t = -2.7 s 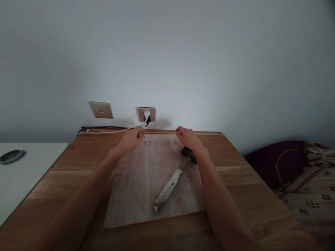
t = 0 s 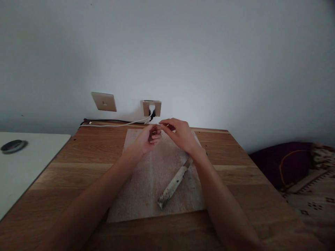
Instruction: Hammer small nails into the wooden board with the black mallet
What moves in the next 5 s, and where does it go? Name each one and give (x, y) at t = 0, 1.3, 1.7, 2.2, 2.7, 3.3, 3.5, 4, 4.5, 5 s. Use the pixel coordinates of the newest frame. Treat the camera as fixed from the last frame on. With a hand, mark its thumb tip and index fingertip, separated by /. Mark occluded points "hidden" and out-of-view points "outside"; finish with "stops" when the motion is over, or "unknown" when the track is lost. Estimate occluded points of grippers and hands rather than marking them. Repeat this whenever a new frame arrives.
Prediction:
bunch of small nails: hidden (147, 131) (154, 138) (154, 143) (155, 138) hidden hidden hidden hidden (163, 152)
left hand: (157, 125)/(157, 127) (150, 122)/(151, 116) (156, 128)/(158, 122) (154, 133)/(152, 132) (157, 129)/(155, 129) (169, 136)/(162, 141) (161, 151)/(158, 153) (159, 154)/(162, 157) stops
right hand: (162, 127)/(157, 125) (155, 143)/(152, 143) (165, 129)/(160, 127) (172, 121)/(167, 120) (170, 122)/(165, 122) (170, 123)/(164, 122) (170, 124)/(165, 122) (170, 125)/(164, 123) (166, 129)/(161, 124) (166, 129)/(161, 125)

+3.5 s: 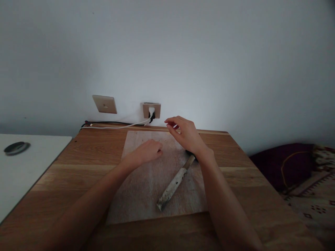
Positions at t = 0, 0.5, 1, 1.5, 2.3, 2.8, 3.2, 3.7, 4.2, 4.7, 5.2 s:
left hand: (161, 153)/(157, 155) (158, 155)/(161, 158) (159, 155)/(161, 159) (159, 155)/(161, 159) (159, 155)/(166, 157) (161, 155)/(165, 157) (161, 155)/(166, 157) (158, 155)/(165, 153) (159, 156)/(163, 155) (154, 156)/(155, 154) (155, 158)/(155, 156)
right hand: (169, 126)/(163, 124) (168, 127)/(162, 125) (164, 131)/(160, 126) (165, 131)/(160, 127) (169, 152)/(160, 137) (167, 156)/(159, 139) (167, 155)/(159, 140) (167, 155)/(158, 141) (165, 153)/(158, 139) (159, 153)/(156, 139) (160, 153)/(158, 138)

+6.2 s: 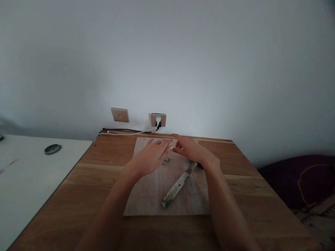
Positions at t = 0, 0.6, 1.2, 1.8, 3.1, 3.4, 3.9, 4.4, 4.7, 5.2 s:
square wooden board: (166, 173) (166, 173) (146, 177) (121, 174) (137, 175) (156, 177) (164, 181) stops
black mallet with white handle: (185, 178) (185, 178) (185, 178) (185, 178) (185, 178) (185, 178) (185, 178) (185, 178) (185, 178) (179, 184)
left hand: (169, 148)/(175, 142) (131, 218)/(147, 204) (98, 214)/(108, 198) (52, 219)/(76, 203) unknown
right hand: (173, 149)/(169, 138) (211, 205)/(209, 190) (185, 219)/(185, 201) (154, 224)/(154, 202) (184, 217)/(179, 204) (204, 221)/(201, 209) (214, 226)/(210, 213) (208, 221)/(203, 207) (171, 207)/(169, 190) (196, 205)/(194, 192)

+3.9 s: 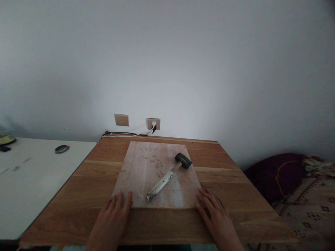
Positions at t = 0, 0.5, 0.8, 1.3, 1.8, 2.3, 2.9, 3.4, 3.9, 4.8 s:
black mallet with white handle: (170, 174) (170, 174) (170, 174) (170, 175) (149, 154) (91, 147) (83, 163) (92, 155) (100, 149) (118, 154)
small metal nail: hidden hidden hidden hidden hidden (145, 160) (145, 160) (145, 160) (145, 159) (142, 147)
left hand: (113, 210)/(129, 196) (106, 207)/(125, 185) (140, 186)/(144, 185) (165, 183)/(164, 177) (142, 167)/(144, 171) (104, 164)/(108, 176) (89, 167)/(100, 174) (106, 162)/(104, 171) (104, 160)/(103, 164) (117, 162)/(113, 168)
right hand: (198, 205)/(196, 197) (192, 198)/(189, 190) (163, 186)/(162, 177) (182, 183)/(181, 176) (189, 182)/(189, 176) (164, 172)/(161, 167) (157, 172)/(153, 166) (153, 167)/(149, 164) (148, 160)/(144, 162) (139, 149)/(141, 149)

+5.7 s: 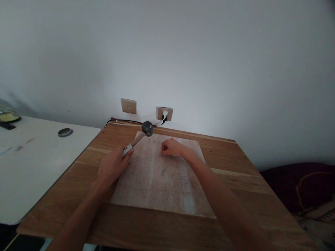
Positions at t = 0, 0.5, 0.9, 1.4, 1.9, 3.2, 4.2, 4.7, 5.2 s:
black mallet with white handle: (134, 144) (135, 146) (135, 147) (138, 147) (140, 145) (141, 145) (146, 145) (146, 144) (154, 144)
small metal nail: (162, 153) (158, 143) (154, 142) hidden hidden hidden hidden hidden hidden
small metal nail: hidden hidden hidden hidden (161, 156) (159, 143) hidden hidden hidden
left hand: (131, 150)/(126, 153) (131, 153)/(126, 155) (131, 154)/(126, 156) (134, 154)/(129, 155) (135, 151)/(130, 154) (137, 152)/(132, 155) (142, 151)/(138, 153) (143, 150)/(138, 153) (150, 150)/(144, 153)
right hand: (159, 152)/(160, 149) (155, 143)/(157, 141) (151, 144)/(153, 142) (152, 142)/(154, 141) (164, 157)/(162, 157) (159, 143)/(158, 144) (166, 144)/(164, 143) (161, 143)/(164, 143) (180, 156)/(176, 155)

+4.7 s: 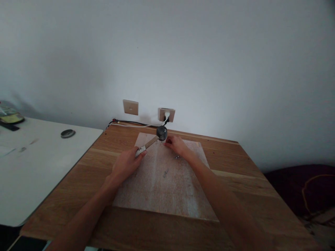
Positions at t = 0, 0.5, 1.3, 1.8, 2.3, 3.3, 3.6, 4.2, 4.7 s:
black mallet with white handle: (148, 145) (156, 145) (152, 145) (158, 147) (158, 145) (165, 147) (162, 146) (163, 147) (171, 146)
small metal nail: hidden (177, 157) (171, 144) hidden hidden hidden hidden hidden hidden
small metal nail: hidden hidden (166, 172) (166, 172) (166, 172) (165, 173) (164, 173) (184, 147) (189, 151)
left hand: (145, 151)/(140, 155) (152, 152)/(146, 155) (149, 152)/(143, 154) (154, 153)/(148, 155) (155, 151)/(149, 155) (161, 153)/(154, 154) (158, 152)/(152, 154) (159, 153)/(153, 155) (167, 152)/(160, 153)
right hand: (163, 144)/(166, 145) (182, 158)/(178, 156) (173, 146)/(170, 145) (176, 147)/(175, 142) (181, 145)/(179, 146) (182, 153)/(181, 153) (169, 172)/(166, 175) (185, 148)/(183, 147) (190, 152)/(189, 147)

